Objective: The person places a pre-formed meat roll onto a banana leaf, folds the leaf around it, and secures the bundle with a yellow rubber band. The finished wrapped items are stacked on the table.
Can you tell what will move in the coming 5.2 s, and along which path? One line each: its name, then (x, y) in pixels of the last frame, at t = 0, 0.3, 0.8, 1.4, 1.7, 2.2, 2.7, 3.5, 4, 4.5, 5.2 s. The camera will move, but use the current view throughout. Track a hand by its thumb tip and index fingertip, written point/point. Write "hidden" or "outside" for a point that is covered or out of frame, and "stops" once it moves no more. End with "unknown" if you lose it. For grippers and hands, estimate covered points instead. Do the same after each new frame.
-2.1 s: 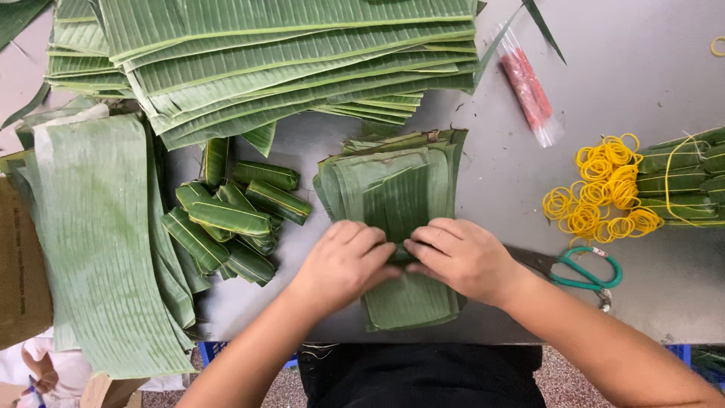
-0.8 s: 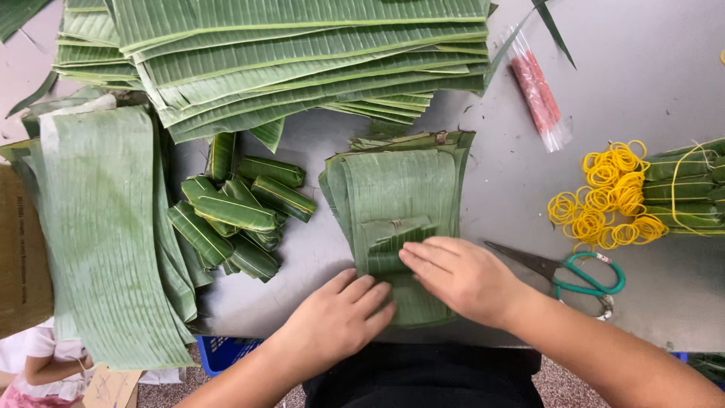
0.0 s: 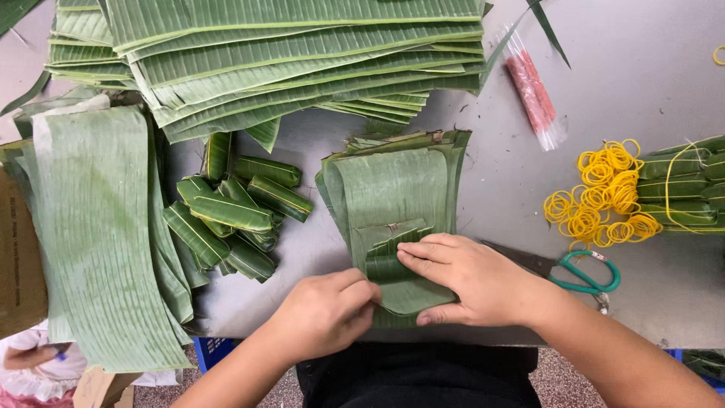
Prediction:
banana leaf wrapped roll: (392, 265) (392, 264) (400, 259) (395, 245) (390, 227) (379, 196) (396, 262) (406, 252) (423, 292) (418, 289) (448, 287)
left hand: (368, 313)/(375, 296) (383, 330)/(389, 308) (388, 275)/(392, 261) (390, 260)/(388, 238) (383, 241)/(381, 227) (375, 214)/(370, 181) (406, 286)/(403, 246) (408, 305)/(398, 213) (408, 298)/(438, 235) (413, 282)/(436, 233) (434, 318)/(452, 243)
right hand: (421, 322)/(402, 254) (424, 319)/(404, 255) (416, 282)/(408, 246) (407, 256)/(403, 232) (402, 246)/(393, 222) (393, 211)/(384, 184) (411, 242)/(386, 209) (412, 298)/(402, 232) (420, 295)/(409, 282) (415, 304)/(411, 267) (461, 256)/(443, 246)

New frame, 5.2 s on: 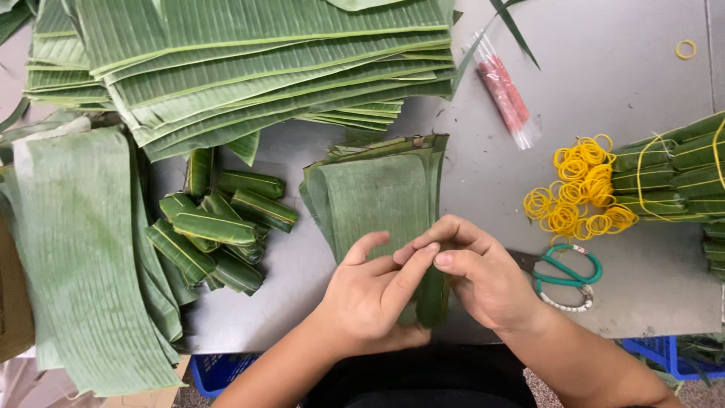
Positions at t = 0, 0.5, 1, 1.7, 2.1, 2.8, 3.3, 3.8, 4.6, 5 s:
banana leaf wrapped roll: (432, 289) (443, 276) (423, 279) (414, 272) (387, 243) (383, 277) (402, 271) (296, 297) (214, 224) (214, 224)
yellow rubber band: hidden hidden hidden (439, 238) (401, 279) (429, 226) (418, 272) hidden hidden hidden
rounded banana leaf piece: (365, 5) (365, 5) (365, 5) (365, 5) (365, 5) (365, 5) (365, 5) (365, 5) (293, 11) (321, 141)
left hand: (421, 320)/(431, 245) (443, 313)/(433, 234) (423, 327)/(413, 228) (401, 324)/(424, 226) (400, 287)/(367, 198) (418, 300)/(353, 255) (419, 315)/(387, 215) (309, 343)/(276, 247) (298, 245)/(278, 189) (332, 215)/(332, 187)
right hand: (443, 257)/(425, 248) (487, 224)/(467, 210) (546, 190)/(555, 188) (447, 251)/(440, 247) (430, 311)/(427, 307) (441, 249)/(412, 207) (416, 298)/(387, 245) (366, 150)/(370, 157) (330, 69)/(343, 64) (382, 191)/(376, 155)

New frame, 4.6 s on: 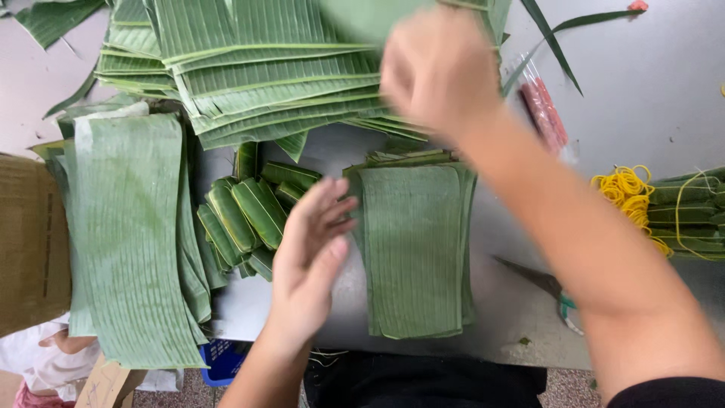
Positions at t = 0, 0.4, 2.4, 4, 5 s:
rounded banana leaf piece: (368, 17) (374, 141) (148, 275) stops
large banana leaf sheet: (278, 23) (278, 23) (278, 23) hidden (192, 182)
left hand: (339, 239)/(325, 183) (366, 215)/(368, 188) (276, 225)/(324, 172) (359, 285)/(396, 252) (233, 195)/(239, 182)
right hand: (384, 75)/(397, 72) (422, 196)/(419, 162) (366, 172)/(366, 140) unknown

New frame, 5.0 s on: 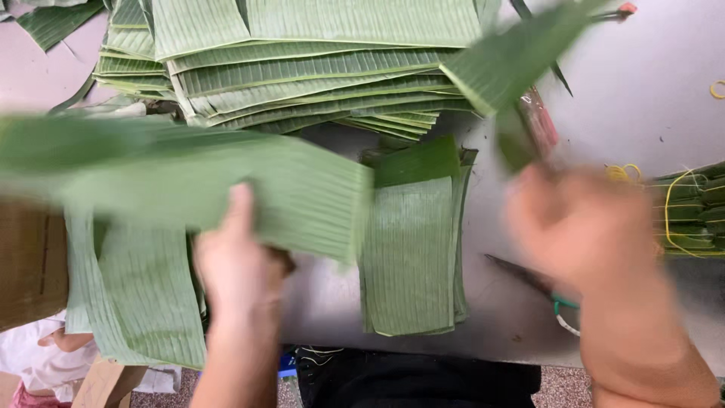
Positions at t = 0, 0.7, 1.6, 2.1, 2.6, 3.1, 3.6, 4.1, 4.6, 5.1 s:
large banana leaf sheet: (193, 181) (348, 152) (194, 197) (162, 216) (121, 239) stops
torn banana leaf strips: (515, 68) (569, 238) (521, 159) (531, 203) (592, 110) (379, 197) (334, 164) (390, 189) (376, 192) (352, 192)
left hand: (233, 195)/(239, 183) (338, 221)/(336, 194) (153, 204)/(174, 157) unknown
right hand: (524, 190)/(527, 181) (421, 239)/(426, 195) (532, 187)/(509, 179) (504, 208)/(492, 204) outside/(693, 158) (594, 252)/(536, 291) (572, 228)/(543, 217) (419, 255)/(439, 260) (421, 325)/(453, 324) (460, 282)/(464, 271)

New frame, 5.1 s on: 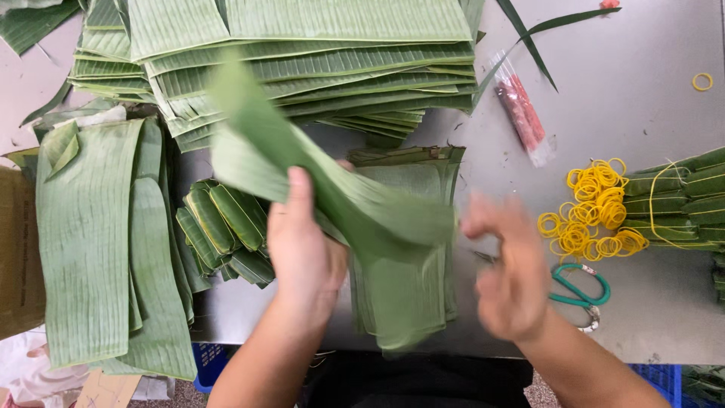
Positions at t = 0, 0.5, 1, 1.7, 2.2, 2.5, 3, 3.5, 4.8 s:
torn banana leaf strips: (334, 193) (164, 210) (90, 337) (391, 274) (400, 238) (402, 235) (398, 227) (398, 227) (398, 208)
plastic-wrapped pink meat roll: (526, 112) (526, 112) (526, 112) (526, 112) (529, 109) (462, 183) (399, 253) (398, 265) hidden
left hand: (296, 173)/(326, 163) (67, 218)/(120, 193) (87, 231)/(76, 218) (363, 237)/(386, 223) (402, 319)/(416, 276) (415, 306)/(411, 255) (389, 270)/(392, 246) (363, 262)/(362, 265) (393, 244)/(390, 230)
right hand: (445, 280)/(450, 269) (594, 196)/(607, 217) (354, 379)/(326, 334) (449, 276)/(441, 252) (520, 123)/(543, 114) (481, 210)/(471, 201) (427, 273)/(418, 256) (427, 274)/(441, 285) (413, 242)/(404, 222)

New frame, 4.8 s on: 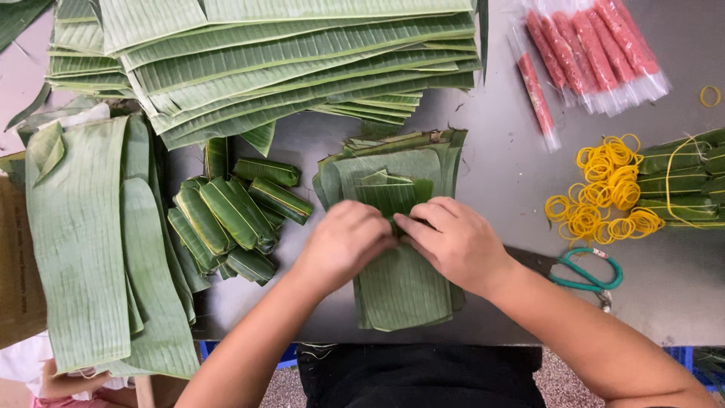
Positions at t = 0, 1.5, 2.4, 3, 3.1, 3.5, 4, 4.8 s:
banana leaf wrapper: (402, 272) (394, 246) (394, 225) (389, 205) (387, 231) (378, 248) (416, 271) (409, 308)
left hand: (388, 238)/(383, 225) (401, 240)/(396, 231) (388, 234)/(387, 215) (393, 219)/(381, 186) (400, 243)/(389, 204) (411, 249)/(402, 223) (412, 313)/(404, 207) (407, 300)/(449, 271)
right hand: (408, 237)/(398, 216) (416, 265)/(412, 240) (403, 233)/(401, 206) (409, 218)/(406, 178) (419, 237)/(409, 187) (415, 279)/(410, 228) (431, 304)/(423, 227) (415, 306)/(415, 287)

